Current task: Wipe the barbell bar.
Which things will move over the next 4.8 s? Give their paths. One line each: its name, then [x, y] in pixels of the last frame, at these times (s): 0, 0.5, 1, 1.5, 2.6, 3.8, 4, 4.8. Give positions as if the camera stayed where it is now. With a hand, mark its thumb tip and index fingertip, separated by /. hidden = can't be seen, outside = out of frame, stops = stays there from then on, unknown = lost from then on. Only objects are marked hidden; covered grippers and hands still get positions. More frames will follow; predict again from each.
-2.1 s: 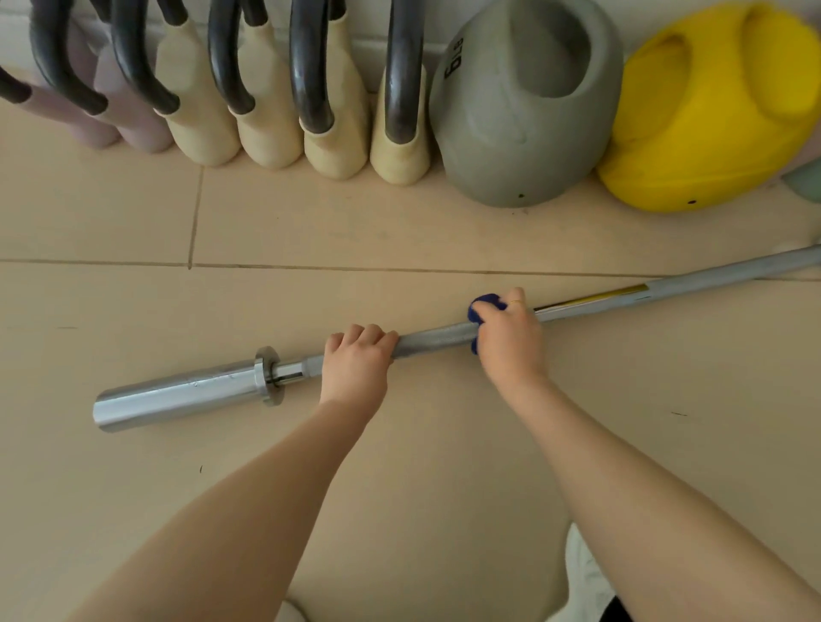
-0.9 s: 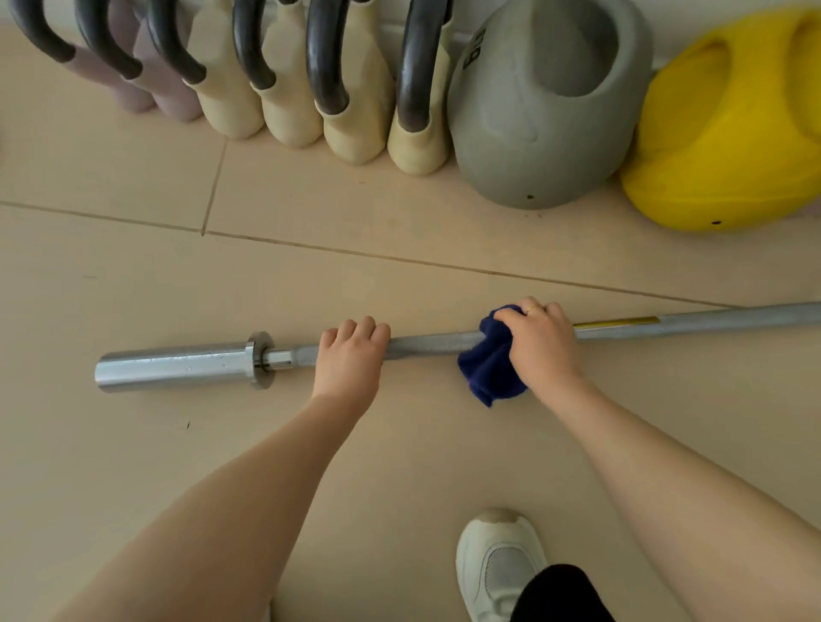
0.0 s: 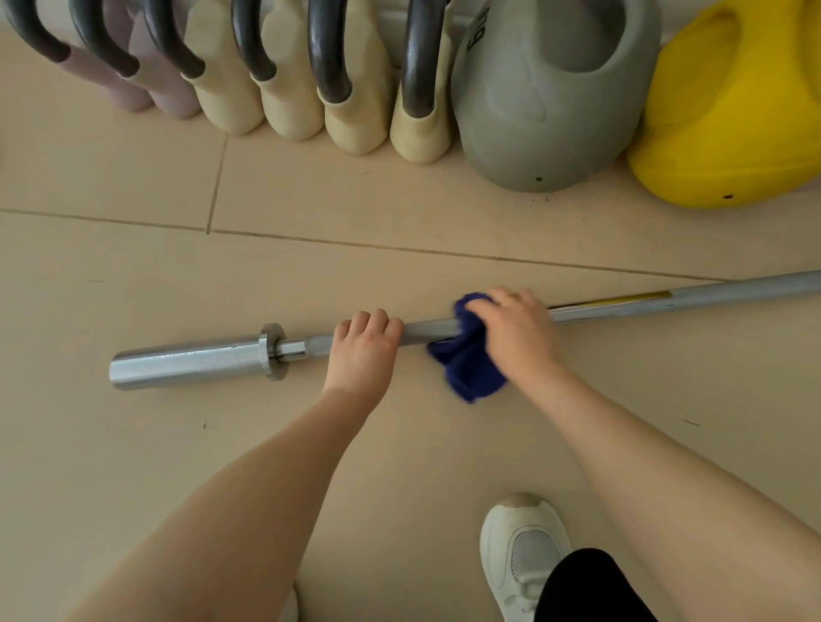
blue cleaning cloth: [468, 351] [513, 324] [494, 311] [455, 307] [378, 294] [356, 336] [318, 348] [452, 331]
silver steel barbell bar: [468, 327] [470, 313] [463, 301] [460, 301] [450, 307] [429, 310] [432, 312] [438, 312]
left hand: [372, 367]/[383, 348] [369, 350]/[384, 326] [372, 317]/[388, 290] [373, 312]/[393, 286] [283, 387]/[277, 318] [290, 350]/[273, 286] [290, 353]/[277, 290] [288, 344]/[259, 281]
right hand: [488, 310]/[472, 304] [538, 304]/[530, 287] [515, 297]/[505, 281] [461, 298]/[459, 281] [383, 305]/[382, 291] [377, 300]/[380, 294] [313, 320]/[313, 312] [471, 294]/[462, 289]

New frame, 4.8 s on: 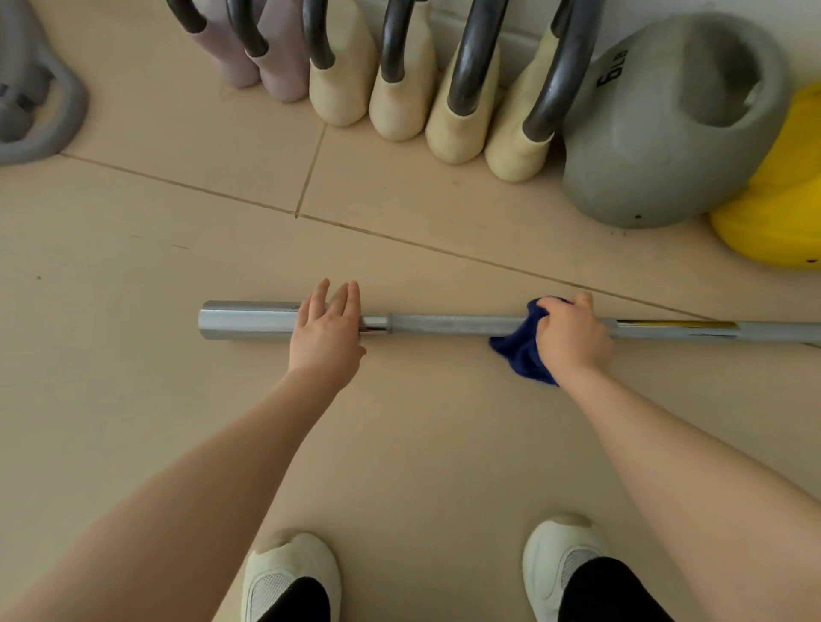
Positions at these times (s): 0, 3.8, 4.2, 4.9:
blue cleaning cloth: [523, 346] [376, 340] [402, 337] [446, 331]
left hand: [365, 335]/[348, 271] [340, 320]/[352, 269] [351, 329]/[353, 273] [355, 327]/[352, 275]
right hand: [551, 314]/[537, 307] [372, 358]/[352, 333] unknown

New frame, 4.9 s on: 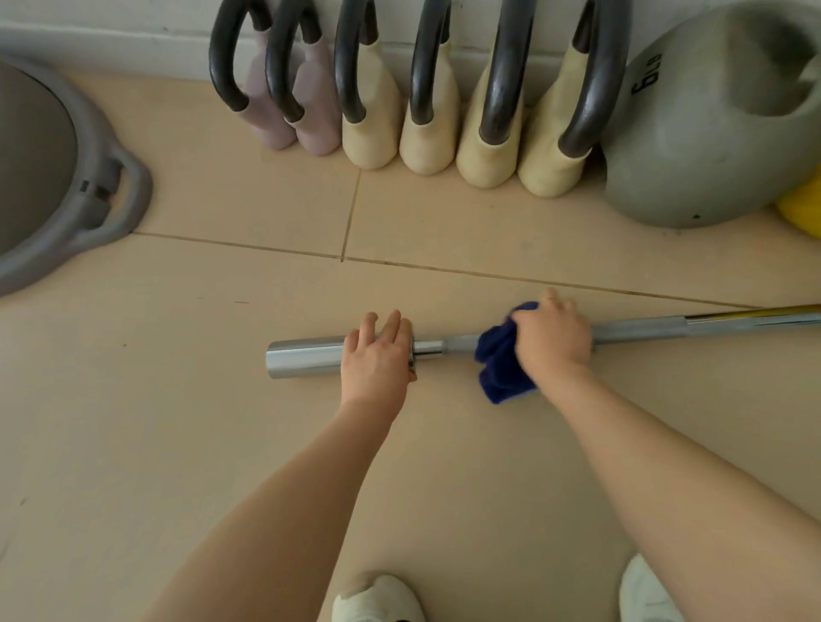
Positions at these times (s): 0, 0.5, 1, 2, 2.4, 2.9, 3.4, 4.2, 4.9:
blue cleaning cloth: [503, 357] [540, 358] [564, 360] [408, 360] [430, 370] [404, 347] [405, 348] [406, 344] [469, 352]
silver steel barbell bar: [584, 335] [588, 335] [585, 337] [553, 341] [562, 343] [554, 325] [551, 309] [553, 323] [565, 322]
left hand: [412, 362]/[403, 311] [410, 365]/[401, 315] [410, 367]/[401, 316] [378, 392]/[373, 368] [376, 391]/[373, 366] [382, 336]/[382, 311] [376, 348]/[376, 331] [373, 362]/[373, 343] [372, 379]/[379, 352]
right hand: [523, 317]/[515, 312] [563, 332]/[554, 321] [592, 330]/[580, 307] [404, 347]/[387, 345] [426, 325]/[395, 327] [411, 357]/[395, 345] [415, 359]/[396, 340] [418, 355]/[391, 329] [494, 318]/[483, 303]

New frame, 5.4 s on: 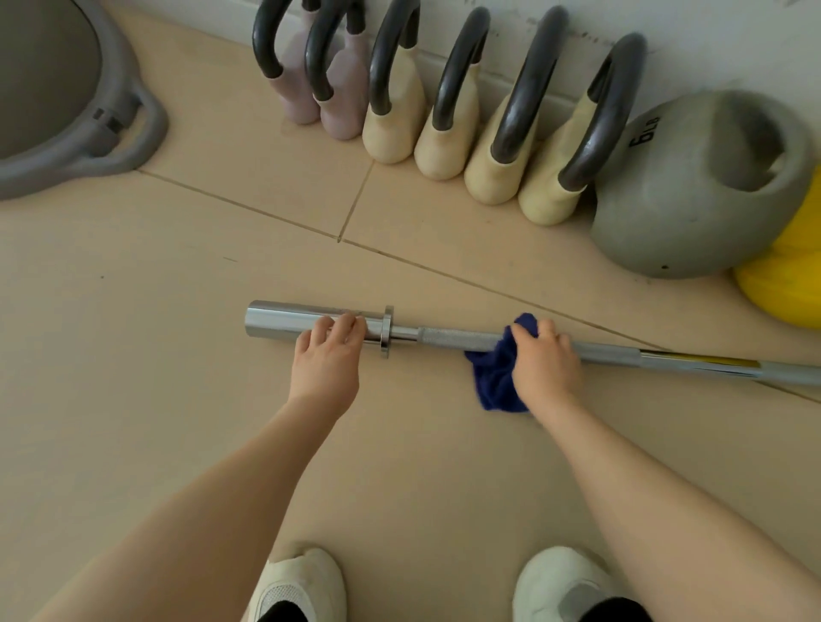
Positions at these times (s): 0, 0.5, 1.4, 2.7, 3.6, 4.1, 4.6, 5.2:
blue cleaning cloth: [499, 369] [407, 336] [339, 336] [327, 331] [343, 310] [342, 297] [320, 304] [262, 338]
silver steel barbell bar: [539, 348] [553, 349] [477, 345] [448, 335] [468, 319] [468, 310] [452, 312] [453, 341]
left hand: [334, 355]/[360, 313] [310, 346]/[311, 293] [244, 309]/[250, 314] [220, 296]/[262, 308] [260, 298]/[262, 288] [251, 285]/[272, 282] [235, 273]/[263, 292] [253, 312]/[252, 319]
right hand: [521, 341]/[517, 329] [424, 297]/[415, 283] [349, 327]/[362, 292] [346, 305]/[344, 301] [355, 342]/[366, 297] [346, 332]/[358, 282] [331, 325]/[336, 272] [274, 311]/[261, 302]

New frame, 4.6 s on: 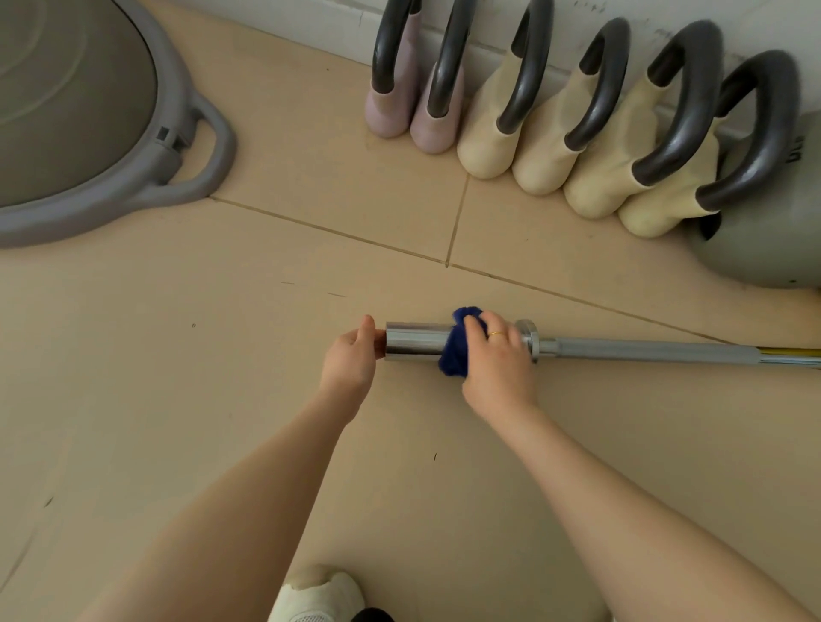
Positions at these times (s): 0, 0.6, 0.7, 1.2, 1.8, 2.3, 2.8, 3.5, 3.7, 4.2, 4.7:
blue cleaning cloth: [458, 342] [405, 386] [421, 389] [485, 399] [481, 389] [446, 364] [434, 341] [507, 363] [514, 356] [641, 379] [754, 385]
silver steel barbell bar: [629, 350] [626, 378] [627, 379] [634, 395] [638, 397] [637, 376] [645, 347] [664, 346] [676, 350] [741, 359] [759, 360]
left hand: [364, 316]/[391, 333] [384, 356]/[385, 364] [384, 360]/[383, 368] [387, 365]/[387, 375] [376, 365]/[379, 382] [395, 374]/[385, 346] [395, 332]/[388, 309] [395, 321]/[387, 303] [398, 323]/[387, 304] [516, 319]/[505, 298] [566, 358]/[578, 328]
right hand: [475, 364]/[472, 307] [417, 356]/[392, 345] [434, 359]/[397, 345] [504, 360]/[477, 362] [511, 369]/[496, 347] [478, 356]/[474, 321] [454, 387]/[453, 336] [542, 393]/[515, 343] [560, 397]/[518, 354] [633, 329]/[628, 335] [748, 352]/[770, 355]

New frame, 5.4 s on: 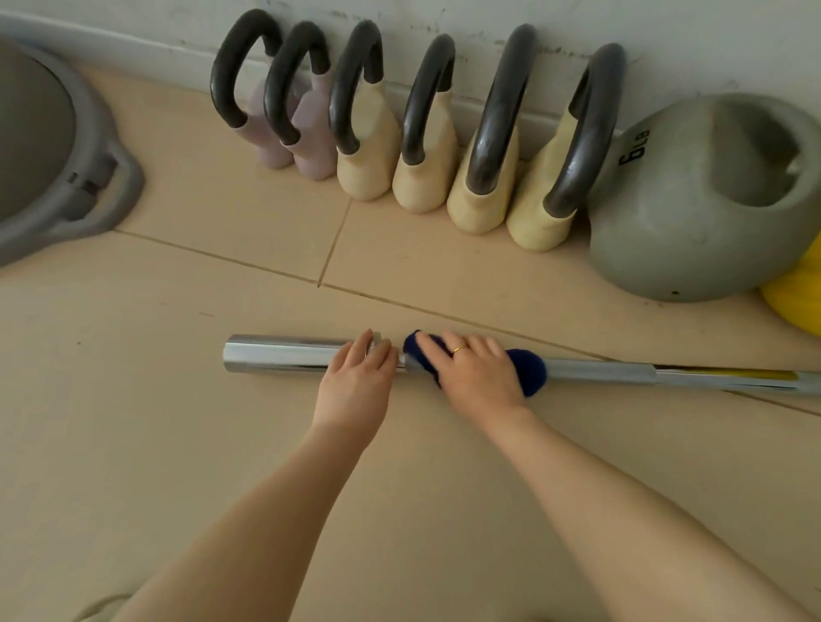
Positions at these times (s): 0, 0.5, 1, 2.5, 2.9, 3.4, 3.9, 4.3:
blue cleaning cloth: [494, 364] [488, 368] [474, 382] [497, 397] [500, 412] [578, 429] [520, 394] [461, 414]
silver steel barbell bar: [552, 371] [554, 374] [556, 374] [550, 378] [559, 396] [569, 411] [570, 425] [561, 449]
left hand: [368, 388]/[386, 361] [368, 401]/[388, 364] [374, 373]/[396, 339] [362, 402]/[390, 371] [391, 382]/[413, 359] [407, 394]/[429, 370] [383, 402]/[400, 392] [359, 471]/[389, 443]
right hand: [453, 366]/[437, 338] [488, 387]/[474, 367] [481, 390]/[488, 354] [518, 377]/[512, 356] [527, 411]/[517, 386] [608, 416]/[592, 390] [529, 414]/[512, 396] [478, 429]/[470, 408]

